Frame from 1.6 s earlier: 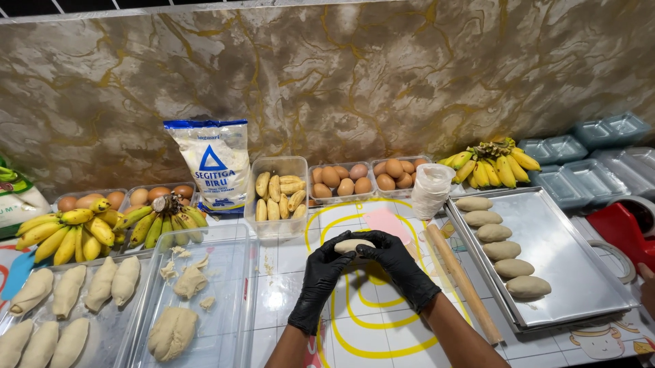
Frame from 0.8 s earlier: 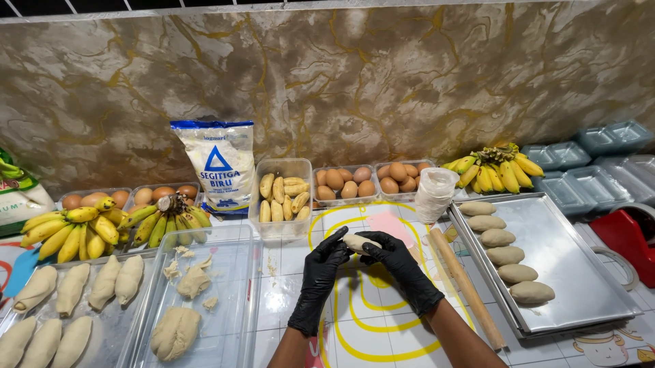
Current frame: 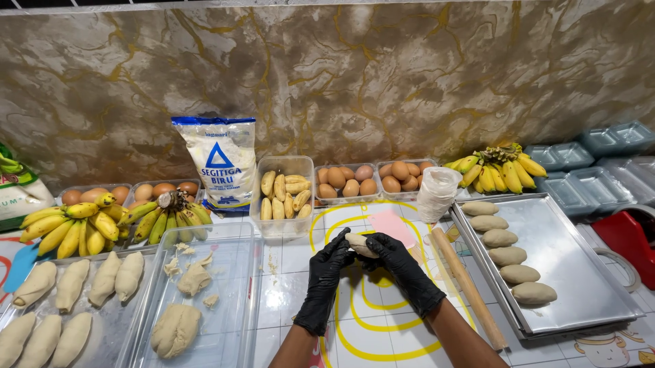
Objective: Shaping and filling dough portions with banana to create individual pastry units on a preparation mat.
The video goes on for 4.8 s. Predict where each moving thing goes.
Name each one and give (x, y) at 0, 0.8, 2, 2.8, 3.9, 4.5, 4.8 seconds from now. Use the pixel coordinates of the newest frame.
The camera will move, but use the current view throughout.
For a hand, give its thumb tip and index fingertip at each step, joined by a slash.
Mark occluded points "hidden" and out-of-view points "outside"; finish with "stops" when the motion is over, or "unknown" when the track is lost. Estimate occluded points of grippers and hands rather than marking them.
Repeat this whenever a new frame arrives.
right hand: (358, 240)/(358, 251) (359, 246)/(353, 247) (355, 245)/(357, 261) (355, 241)/(370, 265) (358, 248)/(345, 244) (362, 248)/(355, 239) (359, 246)/(351, 236)

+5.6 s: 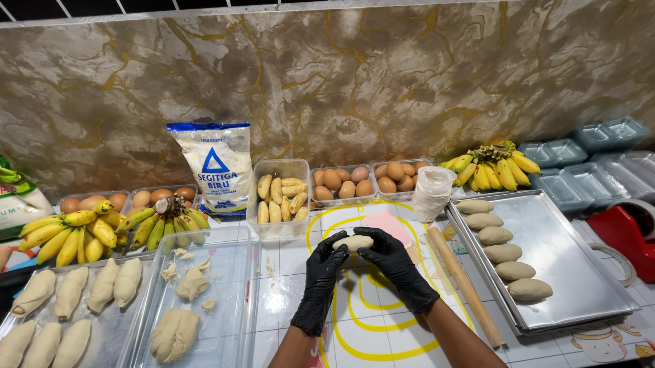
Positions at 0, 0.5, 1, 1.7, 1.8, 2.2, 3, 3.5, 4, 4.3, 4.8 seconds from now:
oval filled dough roll: (353, 243) (352, 243) (357, 250) (521, 308) (546, 303) (542, 308) (536, 308) (542, 311) stops
pink dough scraper: (388, 226) (388, 226) (388, 226) (388, 226) (388, 226) (388, 226) (388, 226) (388, 226) (377, 224) (371, 225) (368, 224)
left hand: (344, 249)/(342, 235) (345, 250)/(342, 235) (353, 251)/(343, 236) (331, 247)/(342, 249) (332, 246)/(341, 248) (332, 245)/(340, 243) (332, 242)/(340, 239) (343, 249)/(339, 239) (334, 242)/(342, 244) (311, 253)/(310, 242) (209, 287)/(191, 268)
right hand: (360, 251)/(357, 231) (359, 251)/(358, 227) (353, 262)/(354, 239) (514, 317)/(515, 293) (545, 315)/(544, 285) (548, 319)/(525, 290) (545, 324)/(530, 295) (445, 317)/(450, 283) (366, 243)/(379, 221) (368, 249)/(382, 217) (377, 239)/(378, 218)

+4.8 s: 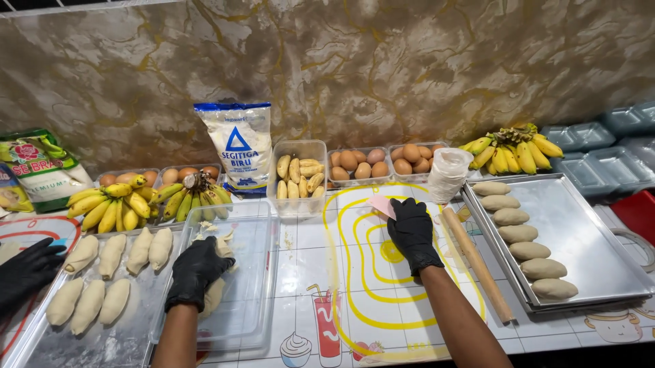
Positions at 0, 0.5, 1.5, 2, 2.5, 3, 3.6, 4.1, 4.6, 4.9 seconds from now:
pink dough scraper: (383, 205) (380, 206) (384, 202) (404, 189) (396, 188) (395, 188) (390, 199) stops
small lump of dough: (221, 249) (216, 241) (336, 229) (368, 225) (353, 235) (355, 233) (341, 225) (385, 234) (390, 227) (394, 222)
left hand: (231, 258)/(215, 241) (227, 242)/(213, 233) (360, 215)/(350, 239) (378, 217)/(377, 205) (357, 209)/(360, 230) (352, 213)/(363, 209) (320, 213)/(328, 208) (377, 228)/(386, 218) (369, 228)/(373, 198) (375, 223)/(368, 197)
right hand: (391, 219)/(393, 199) (390, 222)/(391, 200) (391, 216)/(390, 196) (398, 201)/(402, 187) (394, 204)/(397, 193) (395, 204)/(398, 193) (371, 218)/(370, 196) (379, 220)/(387, 193) (373, 223)/(366, 203) (371, 215)/(359, 217)

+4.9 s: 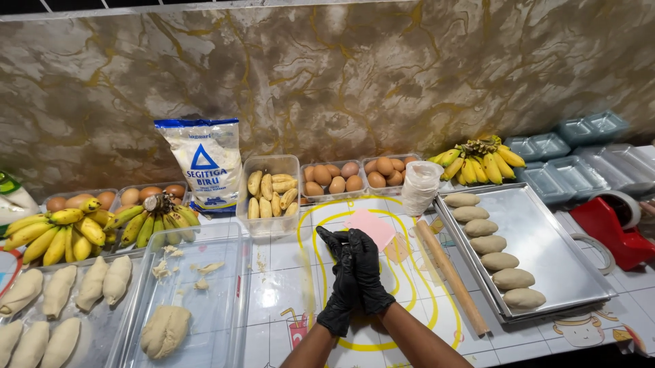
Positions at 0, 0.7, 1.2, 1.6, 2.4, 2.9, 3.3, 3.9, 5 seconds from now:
small lump of dough: (372, 241) (380, 230) (383, 237) (393, 237) (390, 236) (388, 219) (393, 232) (385, 222) (358, 233)
left hand: (353, 241)/(345, 215) (335, 247)/(319, 227) (336, 251)/(328, 229) (333, 252)/(327, 232) (334, 253)/(330, 232) (328, 254)/(326, 233) (331, 255)/(328, 234) (330, 254)/(327, 233) (344, 239)/(333, 223)
right hand: (348, 235)/(336, 237) (376, 229)/(380, 238) (382, 218)/(377, 214) (389, 214)/(382, 216) (394, 210)/(389, 224) (399, 209)/(380, 201) (394, 210)/(388, 200) (388, 217)/(376, 205) (353, 226)/(352, 212)

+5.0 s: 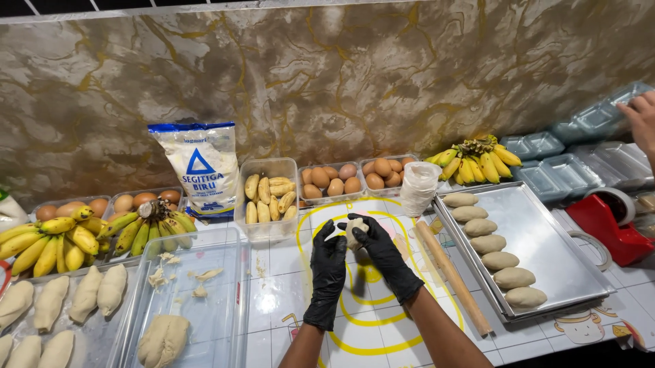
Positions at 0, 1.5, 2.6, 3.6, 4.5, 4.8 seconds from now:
pink dough scraper: (364, 225) (366, 230) (359, 227) (353, 226) (339, 226) (336, 224)
small lump of dough: (355, 232) (339, 258) (329, 249) (345, 244) stops
left hand: (341, 239)/(329, 223) (344, 257)/(341, 238) (336, 241)/(326, 235) (351, 246)/(340, 237) stops
right hand: (350, 225)/(349, 211) (365, 249)/(379, 222) (363, 236)/(366, 210) (366, 240)/(364, 215) (353, 243)/(344, 222) (346, 243)/(341, 229)

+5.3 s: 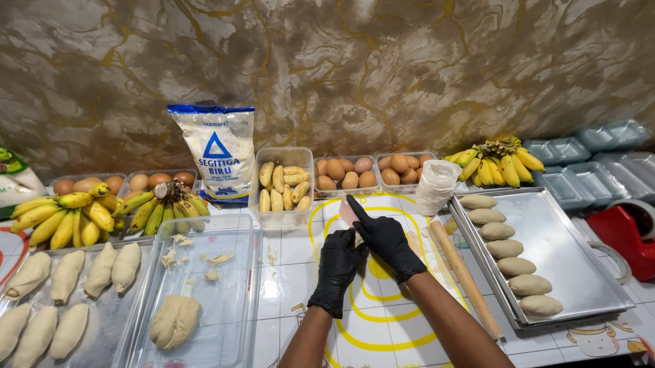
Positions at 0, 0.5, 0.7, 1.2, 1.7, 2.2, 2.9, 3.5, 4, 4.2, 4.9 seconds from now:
pink dough scraper: (349, 215) (374, 242) (402, 256) (416, 236) stops
small lump of dough: (357, 239) (360, 232) (365, 233) (362, 233) (381, 236) hidden hidden (380, 227) (385, 220) (367, 222) (370, 238)
small cut piece of dough: hidden (347, 234) (337, 228) (339, 229) (330, 230) (218, 251) (183, 259) stops
left hand: (366, 244)/(356, 232) (351, 234)/(348, 226) (332, 226)/(335, 219) (330, 224)/(337, 214) (326, 223)/(334, 214) (232, 248)/(228, 239) (386, 308)/(383, 283) (348, 248)/(353, 229) (340, 247)/(346, 222) (347, 235)/(349, 220) (371, 242)/(370, 236)
right hand: (355, 226)/(351, 203) (382, 263)/(382, 234) (406, 265)/(422, 237) (356, 241)/(359, 212) (374, 220)/(372, 217) (405, 207)/(403, 235) (396, 208)/(395, 232) (383, 212)/(369, 203) (390, 196)/(386, 226) (372, 216)/(360, 204) (379, 216)/(374, 233)

